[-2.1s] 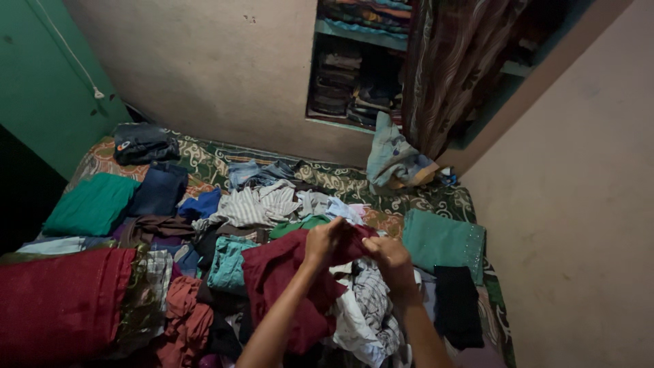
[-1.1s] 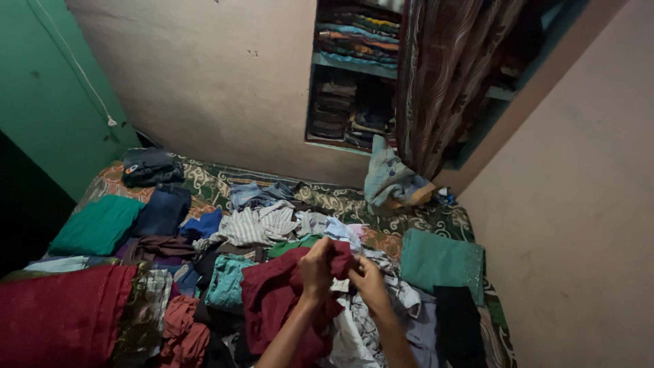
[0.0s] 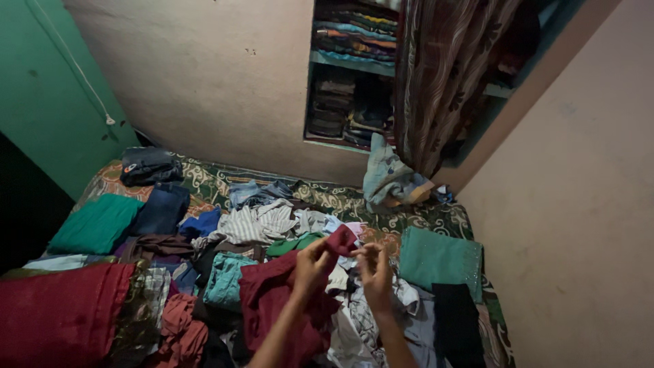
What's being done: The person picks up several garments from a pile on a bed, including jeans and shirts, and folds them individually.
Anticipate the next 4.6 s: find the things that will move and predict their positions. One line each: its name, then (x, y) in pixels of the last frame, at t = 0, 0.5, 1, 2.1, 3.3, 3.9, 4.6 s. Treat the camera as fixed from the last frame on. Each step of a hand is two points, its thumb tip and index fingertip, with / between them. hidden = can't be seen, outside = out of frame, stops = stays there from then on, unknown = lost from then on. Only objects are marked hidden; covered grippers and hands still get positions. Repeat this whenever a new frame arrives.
maroon shirt: (283, 289) (283, 290) (282, 290) (290, 308) (328, 277) (369, 275) (375, 283)
left hand: (329, 250)/(332, 239) (327, 257)/(330, 247) (331, 266)/(329, 257) (341, 257)/(338, 241) (316, 220)/(322, 224) (401, 305)/(401, 297) (395, 300)/(395, 298)
right hand: (359, 254)/(364, 247) (352, 261)/(347, 244) (365, 248)/(367, 240) (339, 267)/(345, 238) (411, 247)/(421, 231) (378, 293)/(386, 287) (369, 304)/(362, 295)

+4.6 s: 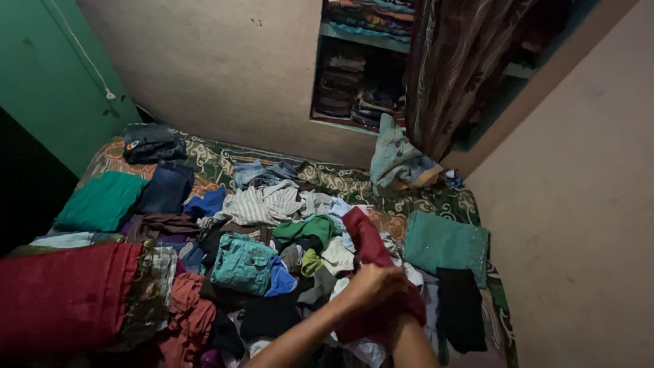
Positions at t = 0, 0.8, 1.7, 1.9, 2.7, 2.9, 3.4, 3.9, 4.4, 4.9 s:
maroon shirt: (380, 268) (360, 274) (317, 250) (312, 267) (297, 263) (295, 262) (295, 263) (295, 266) (314, 274) (317, 275)
left hand: (402, 287)/(402, 284) (344, 230)/(341, 229) (255, 221)/(244, 211) (340, 246)/(335, 221) (359, 250)/(365, 235) (348, 234)/(359, 239) (343, 231)/(352, 237) (341, 243)/(342, 240) (288, 259)/(280, 260) (267, 229)/(266, 226)
right hand: (373, 287)/(366, 278) (344, 263)/(338, 252) (415, 235)/(412, 234) (375, 235)/(377, 232) (384, 230)/(382, 219) (381, 246)/(374, 223) (371, 254)/(372, 233) (374, 248)/(376, 244) (366, 276)/(382, 267) (397, 281)/(409, 279)

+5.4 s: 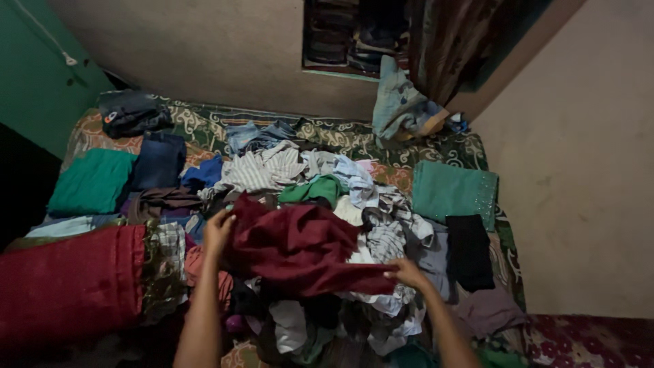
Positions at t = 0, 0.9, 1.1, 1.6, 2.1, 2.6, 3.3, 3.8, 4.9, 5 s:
maroon shirt: (296, 248) (289, 251) (271, 251) (268, 250) (288, 241) (268, 249) (295, 250) (326, 227) (305, 174) (305, 160)
left hand: (234, 216)/(233, 210) (257, 225)/(241, 222) (330, 229)/(326, 210) (343, 230)/(344, 240) (300, 153)/(293, 148) (350, 228)/(351, 220) (278, 236)/(258, 232) (273, 239)/(272, 245) (259, 113)/(253, 110) (253, 81)/(247, 83)
right hand: (381, 274)/(378, 267) (349, 258)/(340, 246) (341, 264)/(330, 251) (342, 268)/(323, 254) (355, 243)/(348, 231) (360, 226)/(360, 209) (380, 213)/(370, 201) (429, 212)/(425, 197) (439, 204)/(441, 193) (445, 198)/(449, 186)

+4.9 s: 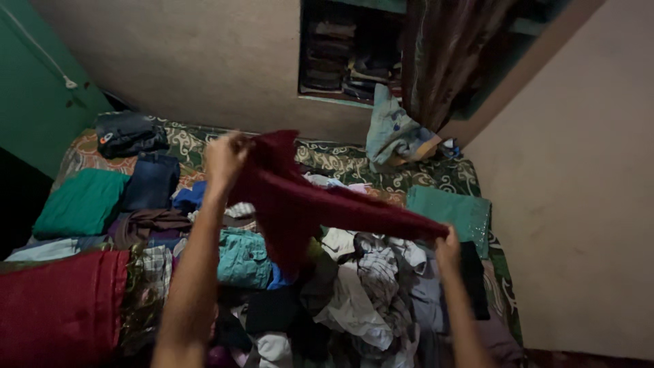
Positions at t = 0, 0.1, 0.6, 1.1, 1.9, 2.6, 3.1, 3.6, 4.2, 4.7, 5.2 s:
maroon shirt: (296, 202) (297, 189) (323, 187) (332, 139) (310, 284) (302, 264) (295, 265) (283, 253) (308, 276) (317, 279) (313, 279)
left hand: (251, 143)/(245, 140) (245, 113)/(240, 114) (261, 115)/(256, 117) (254, 88)/(252, 91) (246, 319)/(241, 306) (302, 320)/(293, 303) (294, 326)/(287, 313) (247, 269)/(250, 251) (241, 294)/(244, 274) (354, 308)/(354, 288) (335, 276)/(332, 276)
right hand: (433, 233)/(435, 222) (439, 228)/(442, 215) (465, 214)/(466, 202) (464, 185)/(467, 171) (418, 301)/(409, 292) (351, 220)/(333, 214) (344, 252)/(321, 238) (323, 260)/(307, 251) (353, 319)/(338, 302) (386, 305)/(381, 291) (384, 298)/(382, 287)

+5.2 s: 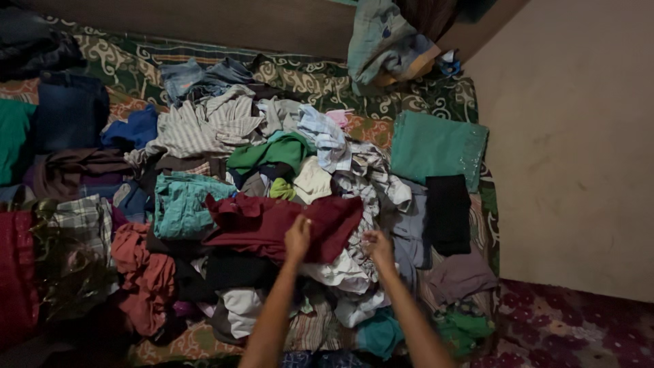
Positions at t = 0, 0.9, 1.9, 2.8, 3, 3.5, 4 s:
left hand: (310, 221)/(306, 220) (301, 225)/(300, 230) (303, 225)/(302, 231) (327, 267)/(334, 258) (329, 269)/(337, 256) (224, 213)/(210, 199) (222, 239)/(217, 245)
right hand: (361, 240)/(360, 229) (356, 224)/(352, 208) (336, 241)/(337, 231) (364, 248)/(362, 241) (323, 255)/(314, 237) (322, 250)/(325, 218) (296, 253)/(286, 223)

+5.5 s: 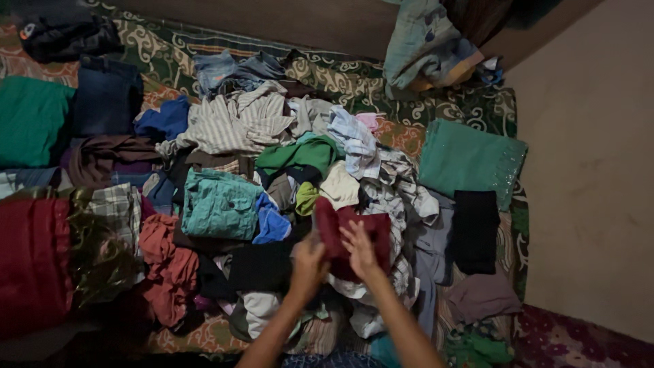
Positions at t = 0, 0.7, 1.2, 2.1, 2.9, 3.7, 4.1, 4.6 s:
maroon shirt: (350, 240) (374, 248) (417, 263) (528, 284) (518, 288) (527, 276) (530, 273) (490, 262)
left hand: (325, 262)/(323, 248) (362, 252)/(352, 245) (411, 274)/(405, 267) (471, 266)/(473, 248) (477, 242)/(474, 239) (488, 269)/(478, 252) (483, 259)/(480, 251) (540, 220)/(547, 209)
right hand: (362, 227)/(351, 221) (390, 246)/(382, 242) (427, 266)/(416, 254) (533, 283)/(530, 279) (524, 288)/(524, 283) (533, 275)/(548, 272) (534, 272)/(552, 266) (502, 241)/(504, 229)

